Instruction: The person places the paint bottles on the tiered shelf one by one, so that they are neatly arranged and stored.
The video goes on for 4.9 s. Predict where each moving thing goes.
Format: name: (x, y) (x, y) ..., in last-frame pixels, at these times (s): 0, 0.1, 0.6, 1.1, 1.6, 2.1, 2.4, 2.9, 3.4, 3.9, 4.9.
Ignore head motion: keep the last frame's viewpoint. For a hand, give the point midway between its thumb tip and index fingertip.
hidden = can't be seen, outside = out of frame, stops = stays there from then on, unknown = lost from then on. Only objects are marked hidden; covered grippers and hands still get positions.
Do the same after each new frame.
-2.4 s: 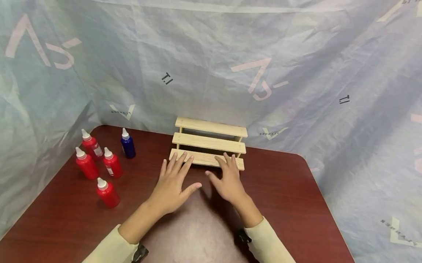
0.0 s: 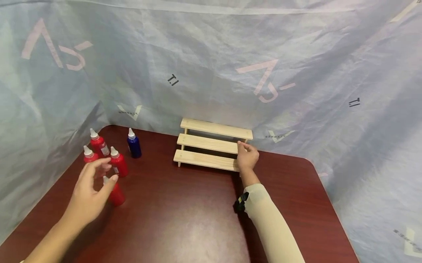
red paint bottle: (115, 194) (115, 194) (113, 193) (122, 194) (145, 180) (148, 172) (153, 168) (160, 161) (166, 157) (169, 151) (179, 142)
left hand: (116, 169) (115, 172) (124, 187) (130, 190) (151, 175) (153, 164) (160, 158) (164, 151) (169, 147) (173, 141) (185, 135)

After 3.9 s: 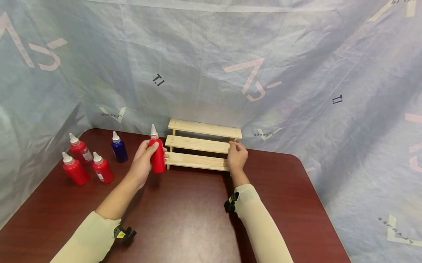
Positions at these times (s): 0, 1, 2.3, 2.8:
red paint bottle: (157, 153) (167, 144) (182, 119) (182, 117)
left hand: (161, 143) (173, 136) (185, 113) (184, 111)

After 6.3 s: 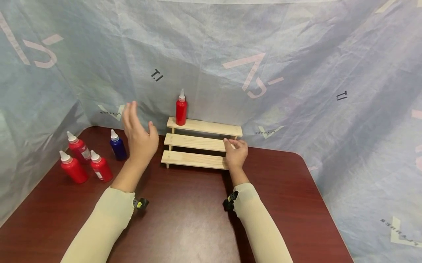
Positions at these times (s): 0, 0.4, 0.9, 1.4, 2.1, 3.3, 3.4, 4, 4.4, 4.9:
blue paint bottle: (118, 148) (118, 148) (118, 148) (117, 146) (134, 142) (174, 132) (175, 132) (178, 134) (186, 132) (193, 129)
left hand: (146, 112) (116, 114) (111, 129) (115, 139) (133, 133) (173, 123) (172, 123) (181, 125) (189, 123) (195, 122)

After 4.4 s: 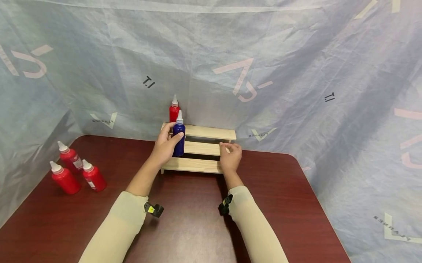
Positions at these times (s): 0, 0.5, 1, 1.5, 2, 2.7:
blue paint bottle: (179, 137) (186, 134) (189, 130) (192, 127) (196, 124) (196, 121)
left hand: (182, 127) (188, 127) (191, 122) (195, 119) (199, 118) (198, 114)

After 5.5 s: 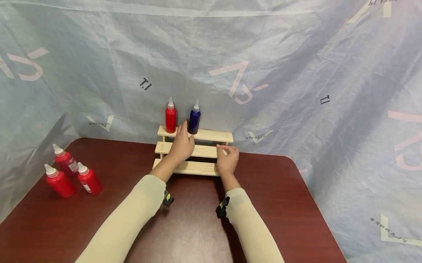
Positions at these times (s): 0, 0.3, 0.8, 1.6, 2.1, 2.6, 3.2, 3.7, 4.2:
left hand: (192, 127) (191, 132) (192, 142) (182, 151) (173, 161) (154, 161) (125, 156) (115, 156) (98, 155)

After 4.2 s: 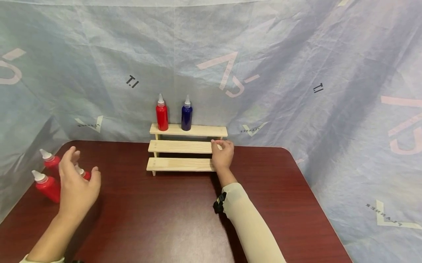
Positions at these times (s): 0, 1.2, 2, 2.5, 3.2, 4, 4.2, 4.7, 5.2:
red paint bottle: (84, 176) (91, 177) (97, 178) (109, 175) (115, 173) (140, 171) (150, 171) (161, 165) (170, 160)
left hand: (88, 157) (100, 171) (102, 176) (110, 167) (115, 159) (145, 158) (153, 159) (163, 154) (174, 150)

